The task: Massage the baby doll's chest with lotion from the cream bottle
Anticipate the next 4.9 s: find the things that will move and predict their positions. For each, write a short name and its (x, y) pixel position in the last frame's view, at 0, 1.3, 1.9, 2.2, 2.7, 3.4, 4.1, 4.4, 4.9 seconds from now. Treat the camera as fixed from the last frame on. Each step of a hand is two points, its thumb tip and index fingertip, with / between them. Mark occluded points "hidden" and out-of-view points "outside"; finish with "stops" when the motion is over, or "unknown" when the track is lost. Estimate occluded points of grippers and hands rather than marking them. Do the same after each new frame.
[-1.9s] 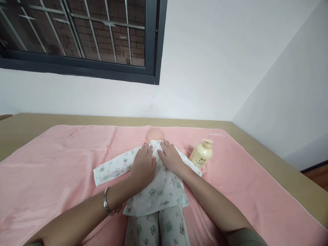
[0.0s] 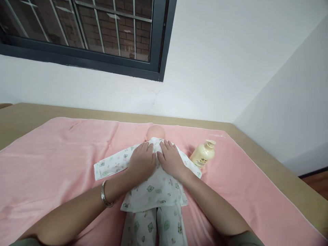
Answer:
left hand: (153, 153)/(154, 146) (155, 152)/(155, 146) (153, 149)/(152, 142) (153, 150)/(154, 144) (154, 152)/(153, 146) (153, 150)/(153, 143) (153, 150)/(153, 143) (153, 149)/(153, 143) (148, 145)/(150, 139)

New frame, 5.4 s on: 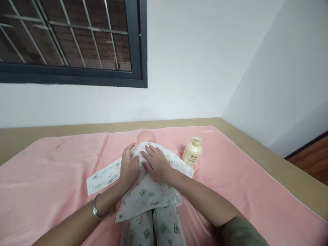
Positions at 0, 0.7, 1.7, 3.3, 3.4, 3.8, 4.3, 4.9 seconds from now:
left hand: (137, 154)/(136, 143) (175, 135)/(187, 143) unknown
right hand: (145, 159)/(143, 149) (202, 142)/(196, 139) (129, 217)/(122, 174) (129, 205)/(126, 169) (130, 215)/(116, 188) (141, 170)/(135, 163) (139, 173)/(131, 162) (145, 163)/(147, 152)

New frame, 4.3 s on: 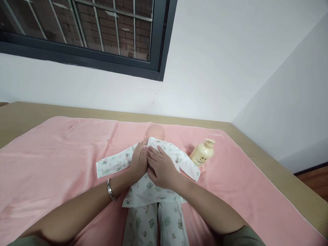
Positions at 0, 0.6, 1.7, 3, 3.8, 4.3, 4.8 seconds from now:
left hand: (144, 145)/(149, 139) (147, 149)/(149, 140) (153, 154)/(155, 145) (153, 155)/(153, 145) (153, 151)/(153, 142) stops
right hand: (149, 166)/(142, 154) (155, 157)/(157, 147) (159, 148)/(160, 141) (158, 149)/(160, 141) (159, 151)/(160, 142) (158, 152)/(159, 144) (159, 149)/(161, 141)

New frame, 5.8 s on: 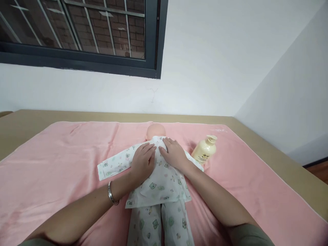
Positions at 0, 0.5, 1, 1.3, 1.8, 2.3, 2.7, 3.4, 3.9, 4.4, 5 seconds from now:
left hand: (153, 151)/(157, 147) (154, 151)/(155, 144) (154, 148)/(153, 142) (154, 152)/(155, 145) (154, 150)/(154, 142) (154, 150)/(150, 141) (152, 149)/(154, 144) (154, 153)/(156, 144) (155, 152)/(157, 144) (154, 150)/(155, 142) (147, 149)/(148, 140)

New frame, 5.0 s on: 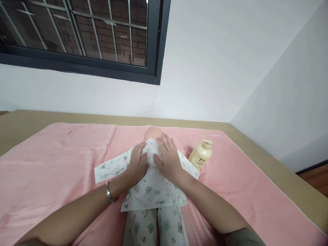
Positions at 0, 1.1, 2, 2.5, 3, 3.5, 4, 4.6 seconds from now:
left hand: (145, 152)/(146, 143) (146, 154)/(149, 147) (194, 142)/(203, 148) (170, 150)/(185, 159) unknown
right hand: (155, 153)/(155, 139) (155, 157)/(153, 147) (211, 146)/(205, 145) (167, 151)/(166, 133) (161, 158)/(163, 135) (143, 173)/(142, 151) (150, 164)/(143, 151) (154, 157)/(151, 145)

